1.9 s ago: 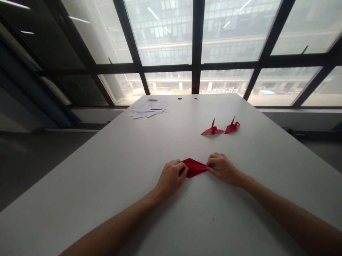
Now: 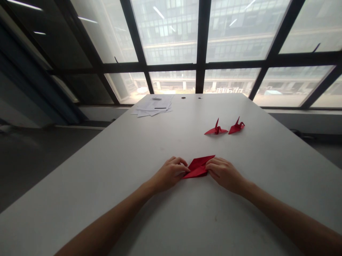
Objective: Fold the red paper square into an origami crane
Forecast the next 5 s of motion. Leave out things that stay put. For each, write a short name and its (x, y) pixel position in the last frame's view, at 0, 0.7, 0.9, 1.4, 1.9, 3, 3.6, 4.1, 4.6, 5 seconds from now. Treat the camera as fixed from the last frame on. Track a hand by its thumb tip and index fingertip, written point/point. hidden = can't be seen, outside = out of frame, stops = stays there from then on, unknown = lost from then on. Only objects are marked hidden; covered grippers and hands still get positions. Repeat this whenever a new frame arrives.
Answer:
left hand: (187, 174)/(191, 175) (192, 180)/(196, 175) (183, 168)/(191, 168) (191, 171)/(192, 169) (189, 167)/(191, 169) (192, 171)/(192, 173) (190, 167)/(192, 169) (192, 180)/(197, 173) (190, 176)/(191, 176) (190, 174)/(191, 176)
right hand: (209, 169)/(205, 172) (218, 156)/(211, 153) (218, 159)/(209, 156) (211, 163)/(208, 164) (206, 168)/(206, 170) (213, 165)/(207, 166) (206, 166)/(207, 169) (205, 171)/(202, 169) (203, 171)/(203, 176) (203, 169)/(204, 173)

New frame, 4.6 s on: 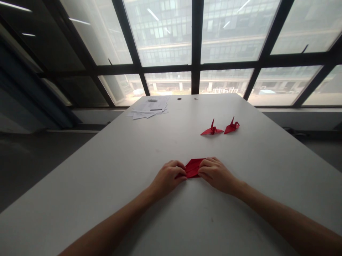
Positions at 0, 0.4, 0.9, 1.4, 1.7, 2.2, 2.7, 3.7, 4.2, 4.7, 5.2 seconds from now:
left hand: (187, 178)/(187, 178) (186, 176)/(188, 178) (185, 176)/(185, 179) (184, 178)/(184, 181) (179, 173)/(186, 172) (176, 194)/(183, 184) (181, 180)/(181, 183) (182, 177)/(180, 183) (182, 177)/(180, 182) (183, 176)/(182, 174) (207, 202)/(198, 173)
right hand: (200, 173)/(200, 177) (200, 170)/(200, 174) (199, 169)/(200, 174) (193, 175)/(197, 178) (194, 175)/(197, 177) (193, 175)/(196, 177) (193, 175)/(197, 177) (196, 169)/(198, 173) (200, 168)/(199, 171) (200, 169)/(199, 171) (207, 160)/(203, 160)

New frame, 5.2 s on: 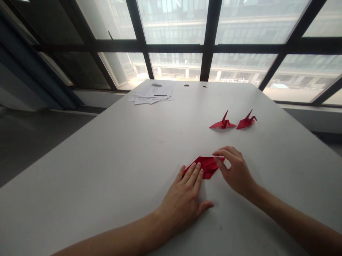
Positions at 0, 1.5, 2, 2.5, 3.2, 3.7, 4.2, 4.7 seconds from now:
partly folded red origami paper: (204, 167) (203, 168) (202, 168) (203, 168) (209, 184) stops
left hand: (214, 205)/(205, 170) (211, 203)/(206, 171) (195, 211)/(183, 178) (211, 222)/(203, 180) (206, 206)/(205, 180) (205, 208)/(205, 180) (201, 208)/(204, 179) (200, 209)/(202, 178)
right hand: (217, 158)/(213, 157) (210, 193)/(207, 168) (209, 195)/(204, 170) (208, 197)/(204, 173) (216, 177)/(212, 176) (213, 180)/(207, 183) (210, 186)/(207, 184) (211, 187)/(206, 183)

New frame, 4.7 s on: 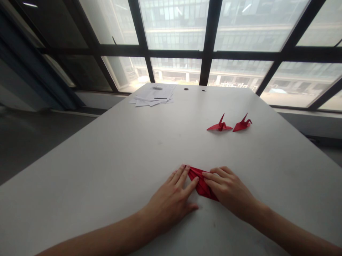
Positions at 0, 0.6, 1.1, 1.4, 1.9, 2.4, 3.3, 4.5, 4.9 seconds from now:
partly folded red origami paper: (205, 183) (205, 183) (205, 184) (205, 184) (203, 183) (203, 182) (201, 183) (206, 182) (209, 177)
right hand: (207, 187)/(202, 183) (207, 188)/(203, 184) (217, 187)/(207, 184) (219, 185)/(208, 184) (207, 196)/(201, 175) (201, 206)/(199, 179) (201, 203)/(200, 180) (218, 188)/(202, 178) (217, 185)/(201, 174)

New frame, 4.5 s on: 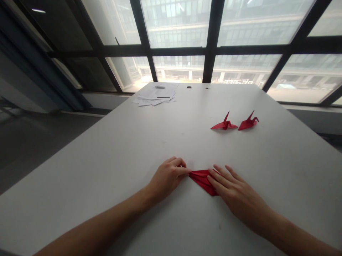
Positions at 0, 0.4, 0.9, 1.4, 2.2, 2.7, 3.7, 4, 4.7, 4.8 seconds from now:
partly folded red origami paper: (211, 181) (214, 177) (214, 176) (214, 176) (215, 177) (216, 178) (216, 178) (216, 179) stops
left hand: (187, 172)/(194, 174) (190, 174)/(193, 177) (190, 175)/(190, 178) (203, 196)/(200, 172) (191, 175)/(195, 177) (193, 176)/(191, 180) (198, 184)/(201, 174) (198, 186)/(200, 172) (196, 185)/(198, 175) (196, 185)/(198, 175)
right hand: (223, 188)/(207, 178) (222, 185)/(205, 173) (220, 183)/(205, 173) (219, 185)/(205, 173) (221, 185)/(206, 174) (220, 185)/(204, 173) (209, 188)/(204, 174) (203, 195)/(202, 175) (203, 192)/(202, 174) (203, 192)/(202, 175)

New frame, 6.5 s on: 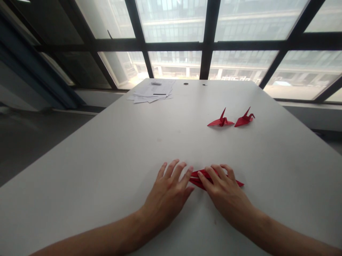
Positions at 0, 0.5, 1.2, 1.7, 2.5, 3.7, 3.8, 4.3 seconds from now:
left hand: (190, 185)/(191, 171) (201, 200)/(199, 173) (208, 205)/(207, 173) (208, 208)/(208, 175) (209, 212)/(215, 181) (211, 217)/(216, 179) (208, 216)/(212, 178) (203, 210)/(205, 175)
right hand: (208, 185)/(199, 175) (206, 186)/(199, 175) (203, 205)/(207, 173) (216, 197)/(218, 171) (218, 200)/(217, 177) (209, 206)/(210, 173) (209, 206)/(210, 173) (207, 218)/(205, 179)

